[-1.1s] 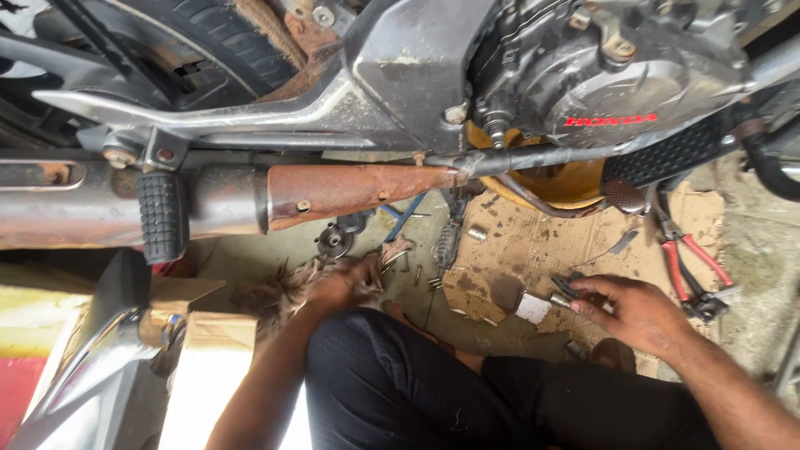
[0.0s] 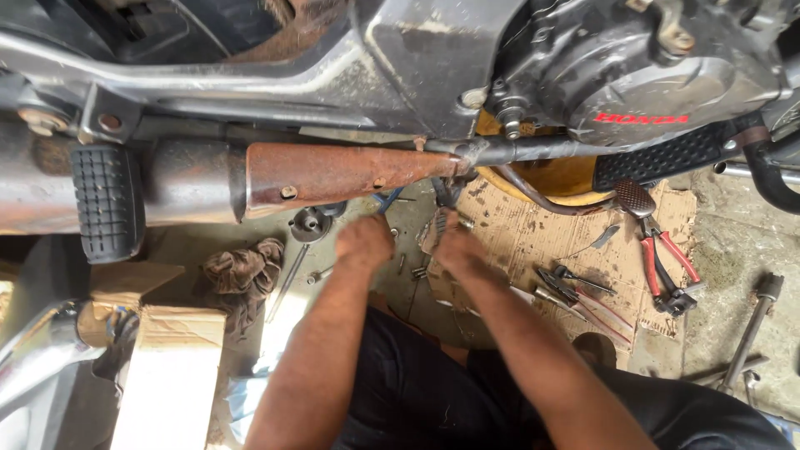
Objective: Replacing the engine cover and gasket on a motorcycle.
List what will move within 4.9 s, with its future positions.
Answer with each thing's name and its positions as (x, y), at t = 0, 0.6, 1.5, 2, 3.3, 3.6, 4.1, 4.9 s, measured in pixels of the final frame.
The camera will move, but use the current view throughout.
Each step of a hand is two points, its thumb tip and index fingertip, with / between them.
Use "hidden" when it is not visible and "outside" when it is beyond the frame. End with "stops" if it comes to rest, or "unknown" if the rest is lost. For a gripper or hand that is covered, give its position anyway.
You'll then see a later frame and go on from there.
loose black rubber footpeg: (441, 222) (505, 243) stops
small steel bolt: hidden hidden (501, 221) (753, 49) hidden hidden hidden hidden
left hand: (382, 231)/(376, 223) (355, 297)/(345, 284) (495, 229)/(501, 234) (476, 220)/(479, 224) (428, 215)/(411, 215) (435, 213)/(416, 213) (451, 222)/(438, 212) (454, 225)/(436, 221)
right hand: (442, 225)/(451, 218) (436, 303)/(451, 266) (505, 249)/(514, 231) (757, 64)/(770, 52) (724, 190)/(729, 210) (436, 284)/(437, 278) (421, 268)/(424, 262) (614, 80)/(635, 57)

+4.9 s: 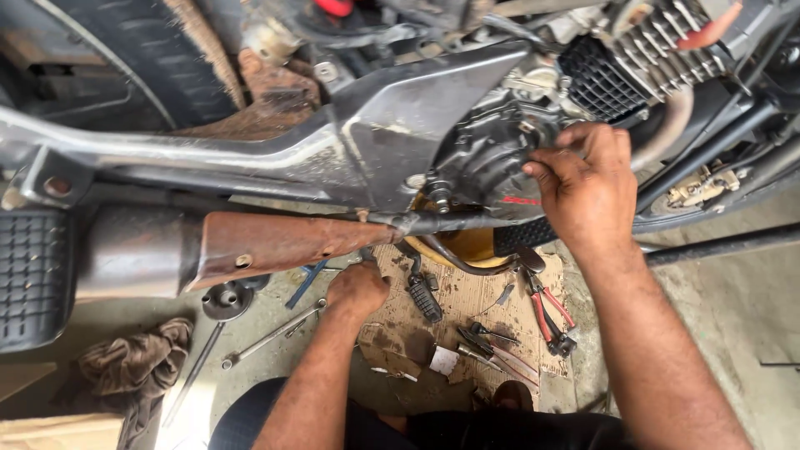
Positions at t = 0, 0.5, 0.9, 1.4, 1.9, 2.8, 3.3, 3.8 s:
small steel bolt: hidden (517, 142) (518, 125) hidden hidden hidden hidden hidden
small steel bolt: hidden hidden hidden hidden hidden (495, 154) (475, 145) (469, 139)
left hand: (389, 278)/(369, 276) (387, 279)/(368, 272) (384, 277)/(367, 269) (371, 269)/(349, 264) (374, 268)/(354, 259) (379, 278)/(359, 268) (379, 280)/(360, 271) (378, 275)/(358, 263)
right hand: (524, 167)/(536, 154) (515, 152)/(525, 144) (518, 134)/(566, 120) (494, 210)/(531, 191) (342, 322)/(347, 311) (502, 161)/(504, 151) (484, 157)/(485, 150) (477, 144)/(484, 144)

